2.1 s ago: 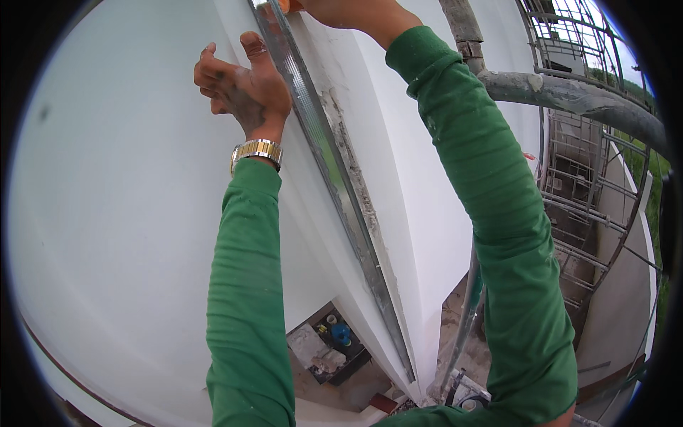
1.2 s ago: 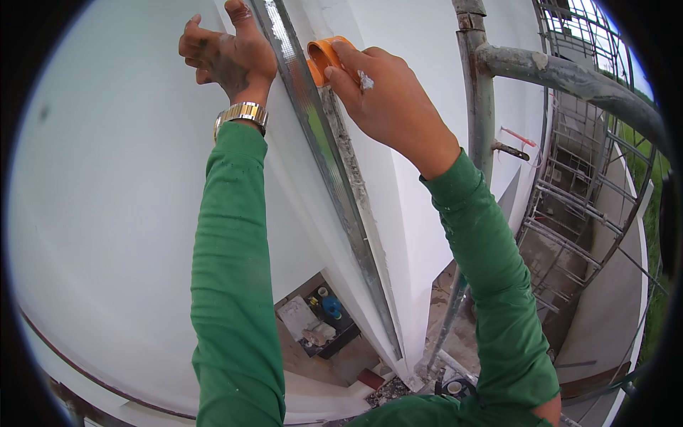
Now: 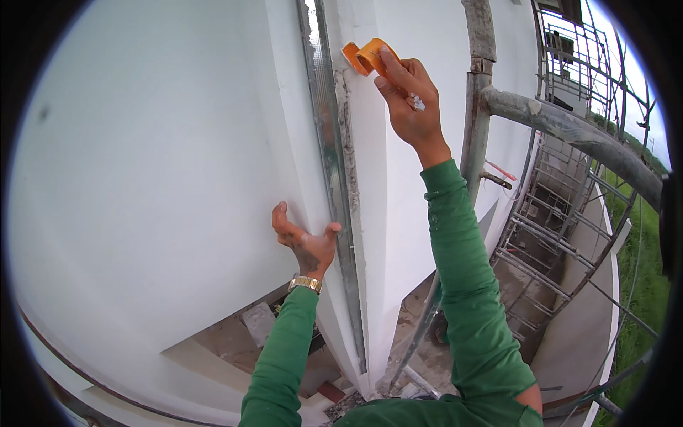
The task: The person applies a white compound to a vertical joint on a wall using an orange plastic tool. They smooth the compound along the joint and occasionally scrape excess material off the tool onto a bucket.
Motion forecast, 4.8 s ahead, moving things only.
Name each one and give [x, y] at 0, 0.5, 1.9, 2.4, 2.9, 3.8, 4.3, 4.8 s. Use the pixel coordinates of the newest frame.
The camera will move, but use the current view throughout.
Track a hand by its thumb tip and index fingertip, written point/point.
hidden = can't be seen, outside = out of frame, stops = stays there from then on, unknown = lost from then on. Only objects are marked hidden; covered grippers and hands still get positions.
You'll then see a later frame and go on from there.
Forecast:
orange curved plastic tool: [370, 57] [372, 39] outside [303, 63] [257, 250] outside outside outside
left hand: [344, 223]/[280, 205] [350, 226]/[278, 207] [337, 227]/[279, 212] [351, 235]/[296, 216] [330, 407]/[331, 406] outside outside outside
right hand: [378, 80]/[379, 50] [383, 63]/[382, 36] outside unknown

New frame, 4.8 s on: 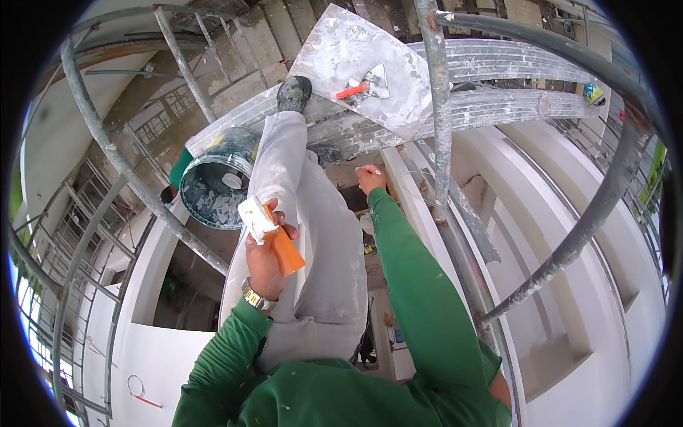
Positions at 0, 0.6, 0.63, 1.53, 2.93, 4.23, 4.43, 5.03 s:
orange curved plastic tool: [275, 237] [231, 240] [231, 237] [272, 227] [435, 414] outside [486, 419] hidden
flat metal scraper blade: hidden hidden hidden [365, 185] outside outside outside hidden
left hand: [272, 218]/[275, 201] [225, 229]/[239, 219] [226, 226]/[240, 217] [279, 215]/[273, 189] [441, 413]/[446, 412] outside [485, 426]/[489, 412] [528, 382]/[543, 377]
right hand: [356, 168]/[357, 171] [334, 100]/[349, 113] [341, 101]/[355, 113] [380, 192]/[376, 178] outside outside outside unknown

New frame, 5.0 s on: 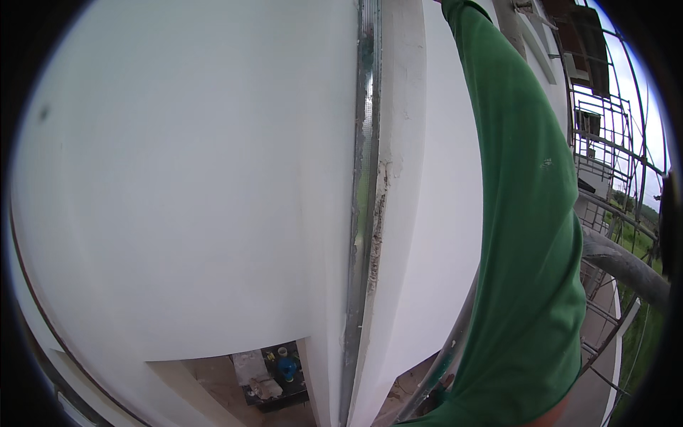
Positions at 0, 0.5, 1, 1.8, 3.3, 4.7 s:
flat metal scraper blade: hidden hidden [424, 71] [432, 130] [442, 84] [414, 152]
right hand: outside outside [440, 82]/[422, 70] [443, 147]/[430, 114] [460, 106]/[439, 79] [437, 170]/[414, 137]

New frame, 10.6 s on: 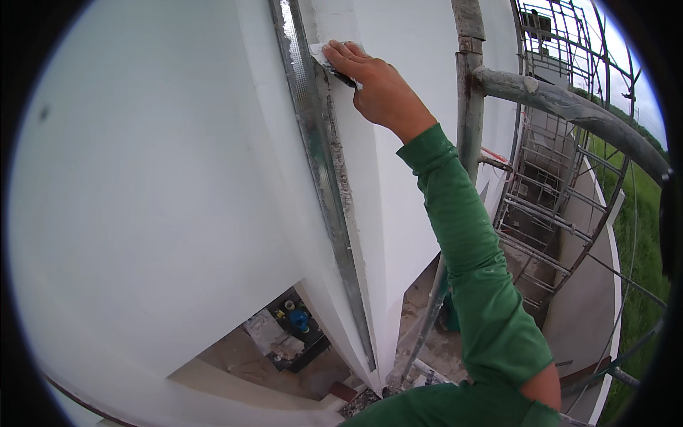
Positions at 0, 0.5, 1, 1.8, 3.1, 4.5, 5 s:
flat metal scraper blade: [333, 63] [336, 43] outside [343, 68] [420, 398] hidden hidden
right hand: [365, 81]/[326, 48] [356, 66]/[329, 36] outside [370, 89]/[336, 56] [414, 398]/[410, 392] [439, 425]/[439, 419] [435, 416]/[438, 419]

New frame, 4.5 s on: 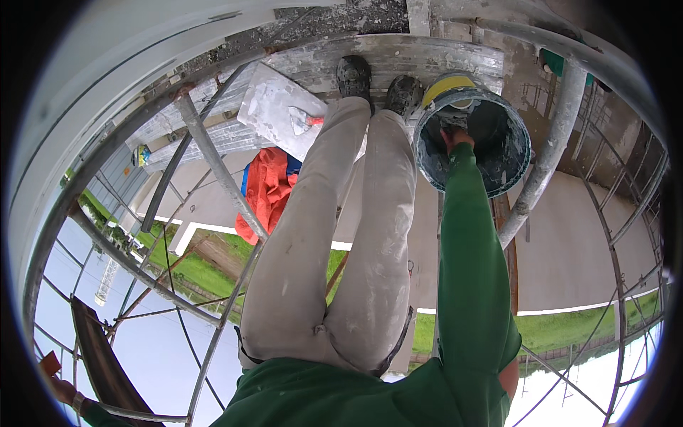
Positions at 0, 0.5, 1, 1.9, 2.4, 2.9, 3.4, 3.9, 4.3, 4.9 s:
orange curved plastic tool: hidden hidden [470, 164] [444, 143] [461, 172] [469, 196] hidden hidden hidden hidden
right hand: [437, 134]/[445, 126] [449, 128]/[446, 136] [462, 183]/[455, 167] [454, 138]/[451, 143] [457, 160]/[455, 154] [481, 214]/[476, 207] unknown

